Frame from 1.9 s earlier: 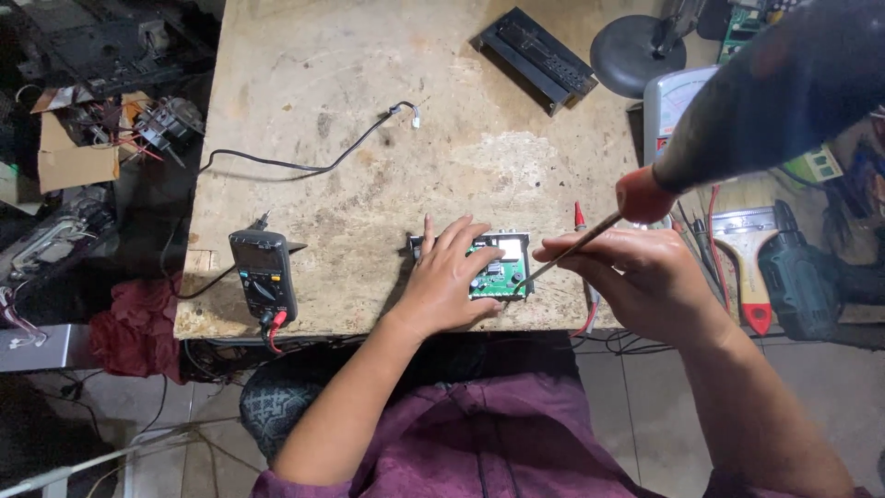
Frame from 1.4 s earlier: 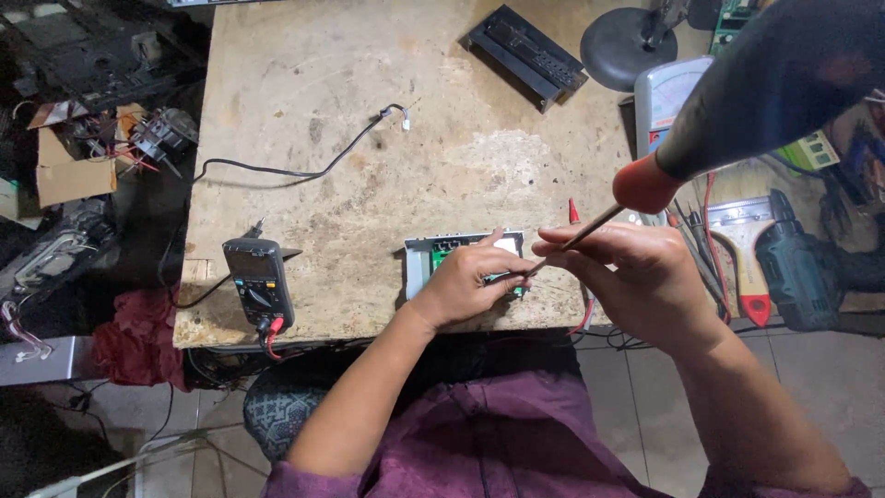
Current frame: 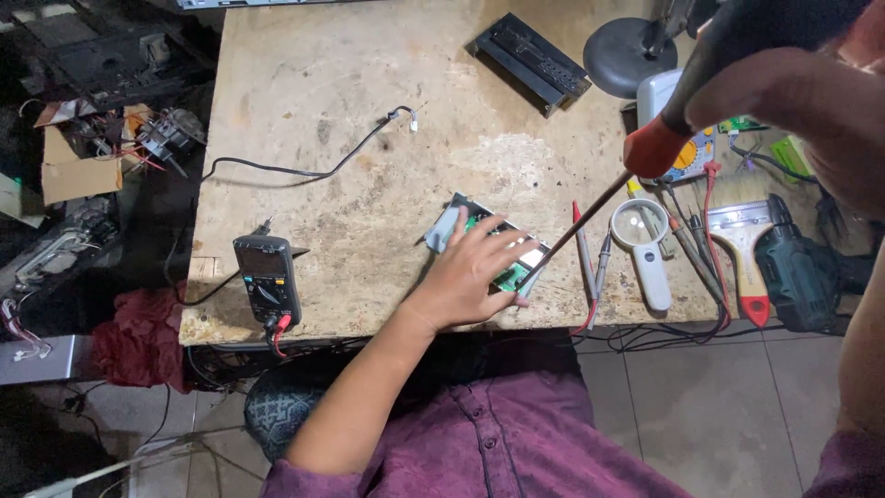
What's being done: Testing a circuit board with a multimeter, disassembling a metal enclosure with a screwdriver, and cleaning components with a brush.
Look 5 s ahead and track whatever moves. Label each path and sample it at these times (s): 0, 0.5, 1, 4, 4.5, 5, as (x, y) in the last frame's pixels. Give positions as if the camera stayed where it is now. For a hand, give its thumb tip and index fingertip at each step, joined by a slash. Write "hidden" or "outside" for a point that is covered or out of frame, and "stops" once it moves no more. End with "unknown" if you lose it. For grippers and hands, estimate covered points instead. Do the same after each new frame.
left hand: (517, 296)/(535, 247) (499, 298)/(517, 228) (496, 293)/(515, 225) (502, 295)/(508, 222) stops

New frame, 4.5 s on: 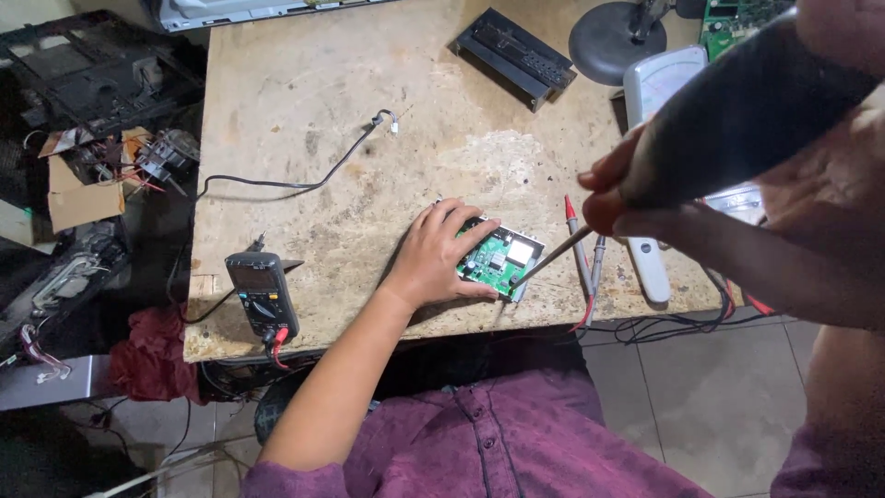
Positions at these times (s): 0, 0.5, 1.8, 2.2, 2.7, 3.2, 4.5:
long screwdriver with black and red handle: hidden (611, 187) (749, 122) (738, 114) (787, 175) (738, 182) (501, 182)
green circuit board in metal tray: (488, 256) (488, 257) (480, 266) (479, 266) (471, 270) stops
left hand: (494, 298)/(495, 224) (495, 296)/(495, 222) (520, 302)/(470, 229) (512, 271)/(472, 228) (466, 225)/(467, 204) (450, 239)/(444, 235) (451, 295)/(452, 285)

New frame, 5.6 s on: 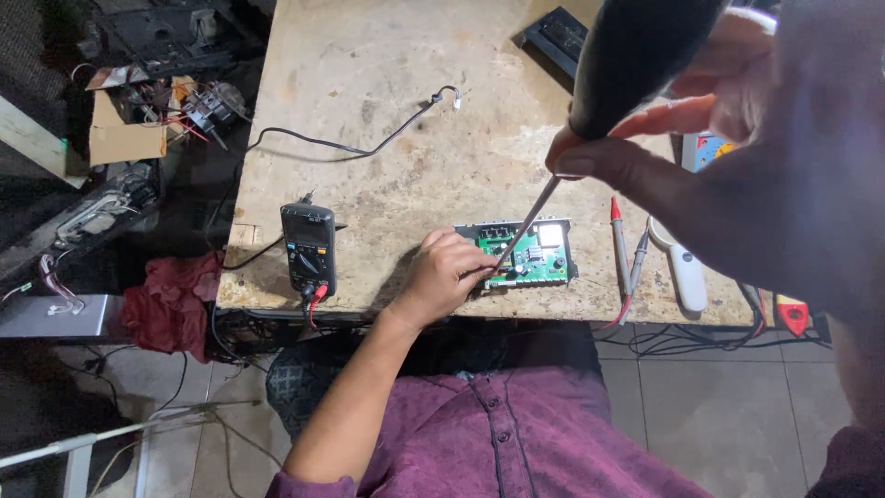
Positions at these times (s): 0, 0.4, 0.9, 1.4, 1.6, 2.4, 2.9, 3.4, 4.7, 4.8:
long screwdriver with black and red handle: (571, 149) (566, 168) (563, 182) (590, 158) (583, 174) (585, 185) (583, 187) (575, 184) (573, 167) (582, 177)
left hand: (492, 271)/(496, 264) (504, 300)/(488, 216) (508, 291)/(484, 221) (514, 282)/(508, 236) (512, 273)/(518, 242) (519, 266)/(520, 252) (528, 273)/(510, 263) (530, 276)/(512, 253) (520, 297)/(500, 211) (517, 290)/(498, 214)
right hand: (552, 153)/(584, 101) (544, 182)/(623, 94) (551, 233)/(569, 150) (602, 154)/(573, 126) (561, 184)/(597, 152) (541, 232)/(519, 208) (540, 232)/(537, 218) (535, 230)/(539, 211) (562, 186)/outside (572, 191)/outside

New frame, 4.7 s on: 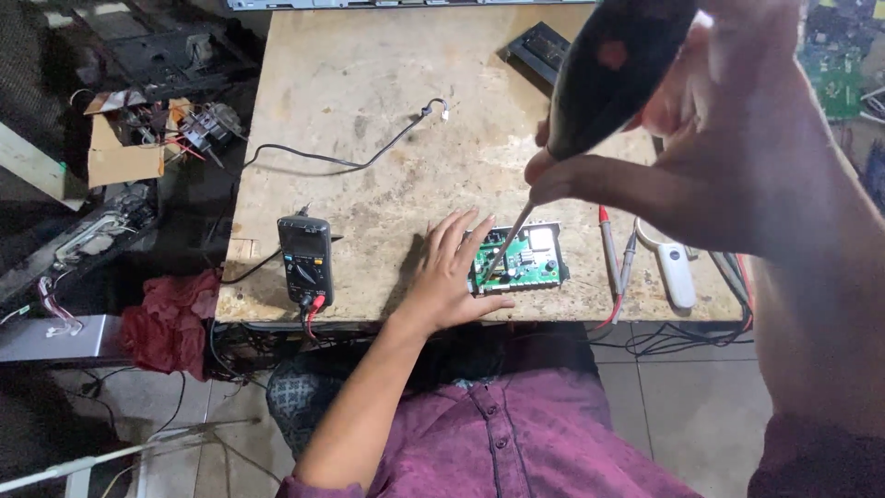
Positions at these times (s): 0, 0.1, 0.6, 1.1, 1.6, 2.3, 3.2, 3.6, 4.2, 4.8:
long screwdriver with black and red handle: (548, 166) (555, 174) (565, 164) (538, 151) (561, 147) (586, 169) (567, 156) (575, 147) (800, 230) (807, 275)
green circuit board in metal tray: (510, 259) (512, 258) (519, 263) (521, 261) (517, 261) (516, 265) (517, 261) (515, 260) (512, 258) (491, 256)
left hand: (513, 300)/(491, 217) (511, 294)/(490, 220) (510, 293)/(496, 236) (514, 295)/(490, 228) (510, 295)/(490, 226) (508, 297)/(490, 229) (514, 292)/(492, 229) (514, 292)/(492, 227) (502, 281)/(473, 217) (467, 239)/(469, 229)
right hand: (541, 186)/outside (550, 190)/outside (524, 201)/outside (521, 161)/outside (536, 169)/outside (559, 192)/(609, 15) (543, 191)/(615, 16) (558, 178)/(631, 4) (825, 246)/(857, 235) (794, 299)/outside

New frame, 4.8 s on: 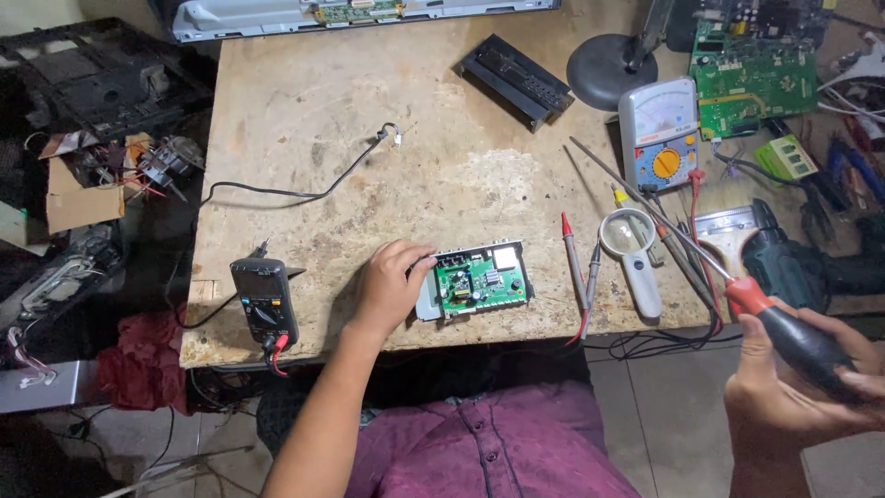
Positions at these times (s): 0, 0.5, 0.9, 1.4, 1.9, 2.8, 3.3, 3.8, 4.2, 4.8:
long screwdriver with black and red handle: (747, 296) (647, 286) (623, 261) (613, 243) stops
paintbrush with red-tipped wooden handle: (727, 241) (727, 241) (727, 241) (727, 241) (762, 248) (455, 190) (460, 168) (475, 168) (483, 154) (500, 153)
narrow black front panel: (524, 72) (524, 72) (524, 72) (533, 67) (530, 74) (442, 198) (425, 198) (430, 208) (437, 206) (449, 207)
left hand: (431, 260)/(433, 249) (401, 259)/(409, 253) (454, 220)/(444, 201) (494, 95)/(510, 44) (494, 88)/(506, 57) (445, 214)/(412, 153) (417, 222)/(374, 178) (415, 233)/(375, 191) (420, 233)/(381, 189) (432, 240)/(399, 188)
right hand: (750, 307)/(842, 363) (623, 330)/(656, 347) (590, 320)/(595, 299) (730, 323)/(767, 304) (792, 300)/(809, 300) (481, 186)/(473, 184) (465, 176)/(462, 165) (482, 178)/(486, 168) (485, 167)/(491, 160) (501, 170)/(511, 164)

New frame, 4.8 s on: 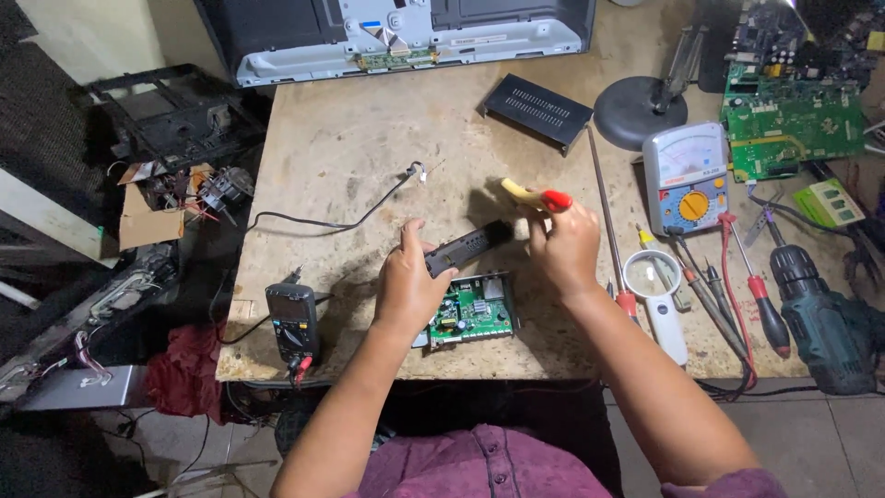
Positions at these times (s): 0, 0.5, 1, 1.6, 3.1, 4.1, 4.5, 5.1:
paintbrush with red-tipped wooden handle: (523, 194) (515, 216) (512, 213) (496, 230) (527, 219) (509, 239) (474, 265) (478, 260)
narrow black front panel: (467, 246) (458, 252) (455, 254) (459, 251) (435, 256) (437, 264) (437, 274) (430, 261)
left hand: (452, 276)/(422, 226) (448, 277)/(419, 225) (444, 276)/(411, 219) (439, 279)/(417, 219) (420, 283)/(378, 226) (430, 284)/(369, 217) (439, 285)/(378, 215) (431, 283)/(372, 218)
right hand: (521, 211)/(531, 205) (505, 231)/(511, 225) (501, 230)/(507, 223) (512, 236)/(511, 236) (538, 233)/(533, 223) (513, 246)/(507, 239) (475, 275)/(471, 262) (498, 260)/(497, 251)

